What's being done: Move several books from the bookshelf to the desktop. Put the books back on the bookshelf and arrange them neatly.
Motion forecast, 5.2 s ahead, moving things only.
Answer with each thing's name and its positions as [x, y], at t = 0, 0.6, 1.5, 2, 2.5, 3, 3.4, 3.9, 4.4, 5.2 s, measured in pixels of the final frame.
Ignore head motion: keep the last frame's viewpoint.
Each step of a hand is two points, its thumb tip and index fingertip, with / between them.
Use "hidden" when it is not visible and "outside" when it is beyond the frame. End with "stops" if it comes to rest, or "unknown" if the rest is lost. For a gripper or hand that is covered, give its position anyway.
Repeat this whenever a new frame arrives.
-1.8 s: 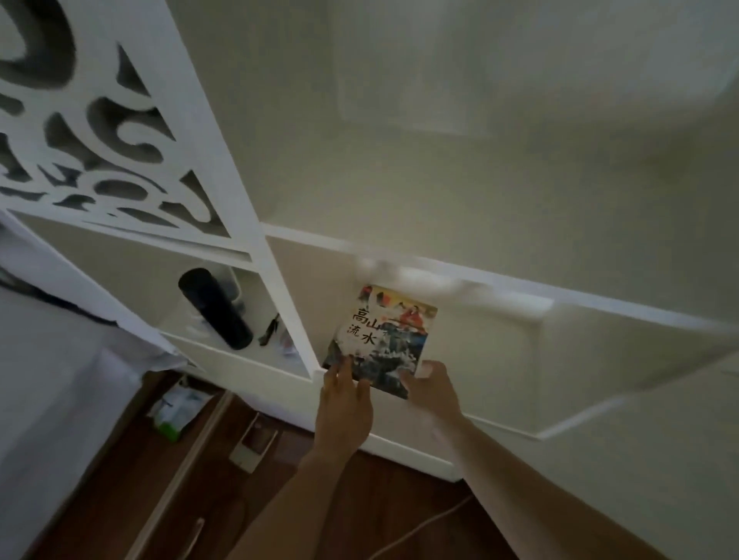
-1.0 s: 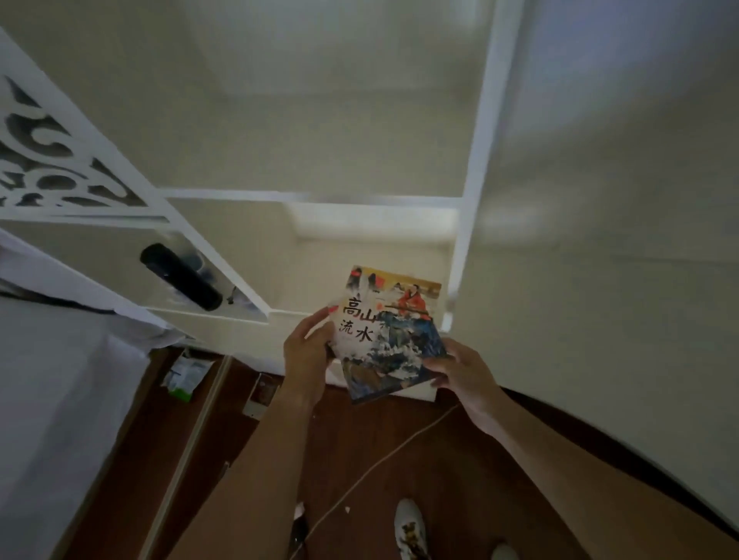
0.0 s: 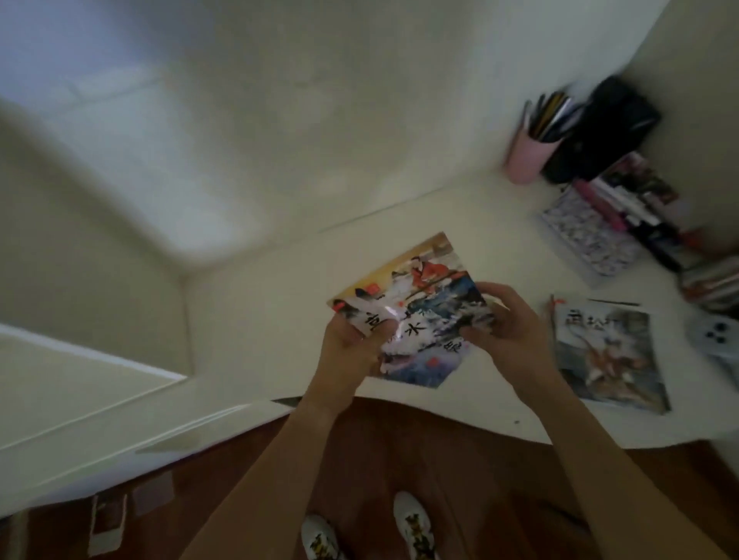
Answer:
thin picture books with yellow landscape cover: [412, 309] [436, 329] [602, 357] [608, 362] [587, 330] [584, 323] [572, 329] [554, 367] [530, 375] hidden
stack of picture books with tiger cover: [607, 353] [607, 353] [607, 353] [605, 348] [599, 303] [599, 292] [587, 299] [562, 342] [548, 358] hidden
left hand: [390, 324]/[391, 318] [423, 344]/[421, 330] [596, 346]/[568, 351] [614, 349]/[556, 329] [558, 333]/[549, 291] [583, 334]/[543, 251] [539, 282]/[534, 264] [510, 357]/[493, 354] [496, 417]/[475, 323] unknown
right hand: [460, 334]/[466, 298] [459, 340]/[463, 319] [637, 357]/[643, 360] [625, 359]/[625, 359] [600, 340]/[612, 312] [653, 297]/[630, 278] [620, 302]/[607, 292] [551, 353]/[568, 337] [544, 404]/[561, 338] unknown

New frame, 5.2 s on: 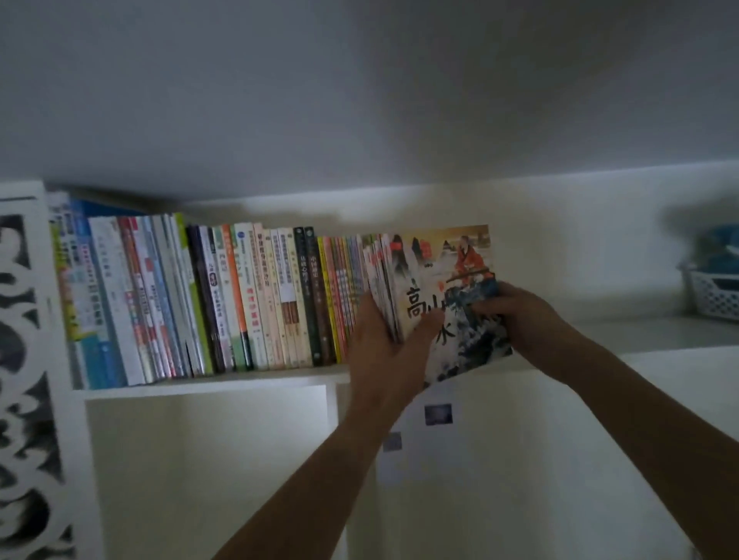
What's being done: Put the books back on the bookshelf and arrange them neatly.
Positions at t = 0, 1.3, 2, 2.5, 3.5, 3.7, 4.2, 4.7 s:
thin picture books with yellow landscape cover: [450, 303] [436, 304] [433, 298] [441, 301] [432, 285] [437, 285] [434, 282] [441, 303]
left hand: [434, 310]/[401, 288] [422, 326]/[387, 267] [422, 345]/[404, 276] [385, 330]/[376, 285] [356, 338]/[356, 291] [370, 332]/[366, 285] [372, 329]/[374, 285] [317, 328]/[311, 288]
right hand: [472, 307]/[464, 296] [411, 310]/[425, 267] [404, 341]/[419, 270] [415, 337]/[431, 278] [385, 326]/[437, 283] [388, 319]/[446, 276] [393, 316]/[448, 277] [327, 341]/[319, 306]

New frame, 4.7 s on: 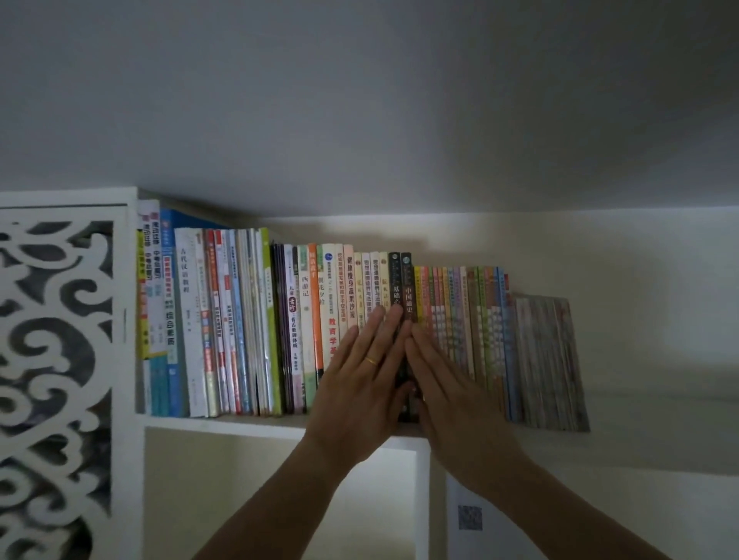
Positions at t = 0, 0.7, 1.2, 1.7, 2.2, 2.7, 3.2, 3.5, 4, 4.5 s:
left hand: [408, 377]/[403, 326] [327, 368]/[319, 317] [294, 380]/[288, 325] [287, 391]/[284, 331] [227, 397]/[176, 326] [161, 409]/[160, 340] [155, 417]/[137, 357] [153, 418]/[137, 357] [349, 381]/[356, 329] [408, 388]/[417, 336]
right hand: [418, 394]/[412, 349] [389, 403]/[376, 336] [341, 407]/[321, 339] [283, 317]/[273, 264] [273, 383]/[252, 300] [216, 395]/[202, 320] [191, 405]/[188, 327] [191, 398]/[184, 325] [441, 361]/[485, 294] [466, 384]/[499, 316]

